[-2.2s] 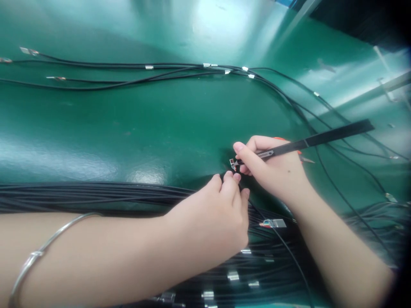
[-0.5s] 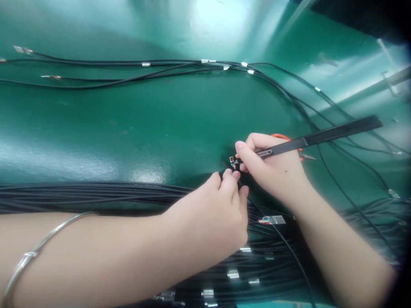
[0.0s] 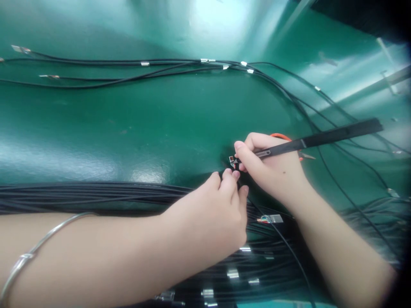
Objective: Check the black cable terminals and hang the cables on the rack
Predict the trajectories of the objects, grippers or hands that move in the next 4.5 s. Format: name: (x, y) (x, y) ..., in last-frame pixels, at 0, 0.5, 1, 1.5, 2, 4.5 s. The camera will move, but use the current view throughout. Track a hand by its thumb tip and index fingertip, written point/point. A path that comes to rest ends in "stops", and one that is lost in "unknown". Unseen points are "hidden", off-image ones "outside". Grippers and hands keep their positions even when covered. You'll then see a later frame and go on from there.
black utility knife: (308, 142) (308, 148) (310, 142) (310, 146) (308, 143) (225, 115)
right hand: (237, 145)/(250, 164) (234, 151)/(253, 168) (238, 145)/(250, 165) (237, 149)/(251, 167) (237, 146)/(249, 165) (362, 156)/(364, 167)

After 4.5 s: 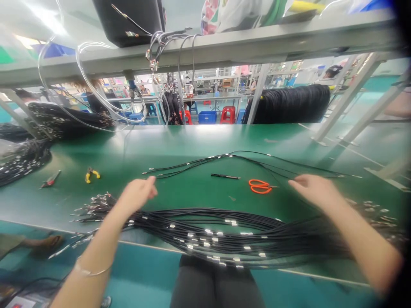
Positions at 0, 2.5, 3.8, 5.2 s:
black cable with terminals: hidden (213, 267) (194, 223) (207, 218)
left hand: (156, 179)/(154, 196) (237, 256)/(241, 280) (205, 178)/(205, 182) (217, 194)/(219, 196)

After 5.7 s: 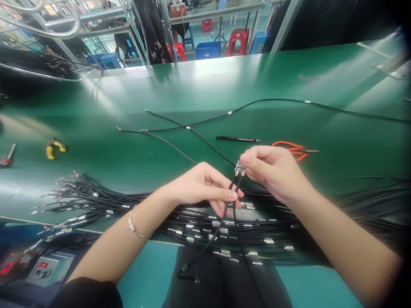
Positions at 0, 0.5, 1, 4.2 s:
left hand: (241, 200)/(246, 198) (242, 201)/(248, 201) (242, 204)/(248, 204) (222, 160)/(217, 158)
right hand: (240, 155)/(251, 171) (237, 154)/(258, 173) (235, 156)/(261, 173) unknown

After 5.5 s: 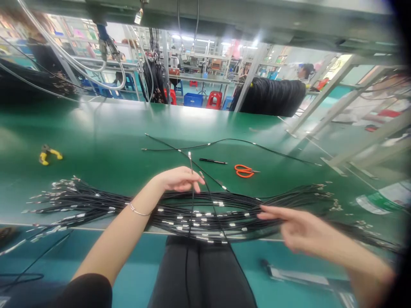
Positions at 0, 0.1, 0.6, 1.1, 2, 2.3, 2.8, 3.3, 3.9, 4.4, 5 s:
black cable with terminals: (190, 227) (190, 226) (189, 210) (191, 203) (188, 207) (195, 209) stops
left hand: (199, 176)/(202, 179) (202, 177)/(203, 179) (198, 167)/(196, 170) (203, 168)/(203, 172) (207, 179)/(207, 178) (214, 192)/(216, 192) (216, 194)/(218, 193) (216, 195)/(218, 194) (215, 195)/(218, 193) (217, 196)/(217, 197) (216, 192)/(216, 193)
right hand: (277, 238)/(261, 211) (244, 218)/(237, 200) (213, 181)/(209, 183) (207, 203)/(215, 199) (207, 192)/(206, 194) (213, 172)/(217, 183) (211, 175)/(218, 187) (212, 174)/(220, 187) (211, 175)/(221, 187) (209, 177)/(219, 188) (213, 170)/(217, 186)

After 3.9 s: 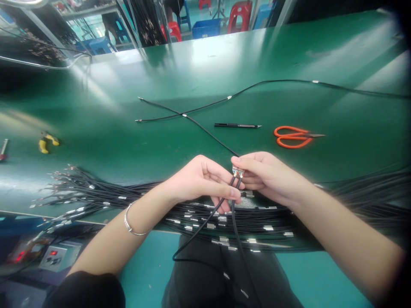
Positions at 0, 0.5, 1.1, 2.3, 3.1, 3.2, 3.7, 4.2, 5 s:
black utility knife: (237, 126) (237, 126) (237, 126) (302, 140) (296, 155) (295, 146) (296, 156) (295, 158) (297, 153)
black cable with terminals: (207, 221) (208, 221) (208, 219) (208, 214) (208, 214) (208, 214) (208, 214) (208, 214) (205, 212)
left hand: (240, 198)/(245, 190) (244, 201)/(243, 200) (242, 192)/(242, 187) (238, 172)/(238, 148) (239, 178)/(241, 151) (239, 179)/(243, 150) (240, 180)/(243, 151) (241, 180)/(242, 152) (242, 180)/(240, 150)
right hand: (231, 159)/(250, 176) (228, 162)/(247, 178) (237, 147)/(242, 173) (251, 140)/(250, 139) (244, 151)/(235, 148) (248, 145)/(242, 145) (249, 150)/(237, 146) (246, 152)/(236, 146) (245, 148)/(237, 150)

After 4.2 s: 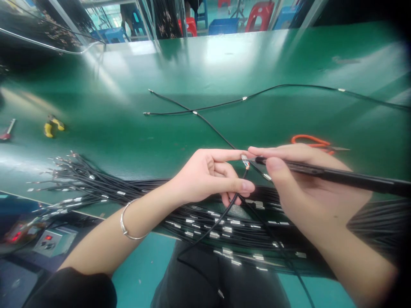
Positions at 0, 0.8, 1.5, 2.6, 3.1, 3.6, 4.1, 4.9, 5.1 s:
black utility knife: (334, 175) (337, 169) (339, 162) (274, 137) stops
black cable with terminals: (216, 225) (211, 221) (213, 221) (182, 255) hidden hidden hidden hidden hidden
black cable with terminals: (223, 138) (223, 138) (223, 138) (223, 138) (223, 138) (223, 138) (258, 148) (234, 238) (230, 216)
left hand: (259, 193)/(259, 159) (258, 191)/(256, 156) (261, 190)/(261, 158) (189, 117)/(166, 77) unknown
right hand: (267, 160)/(258, 153) (266, 156)/(257, 157) (280, 147)/(272, 150) (304, 203)/(322, 217) unknown

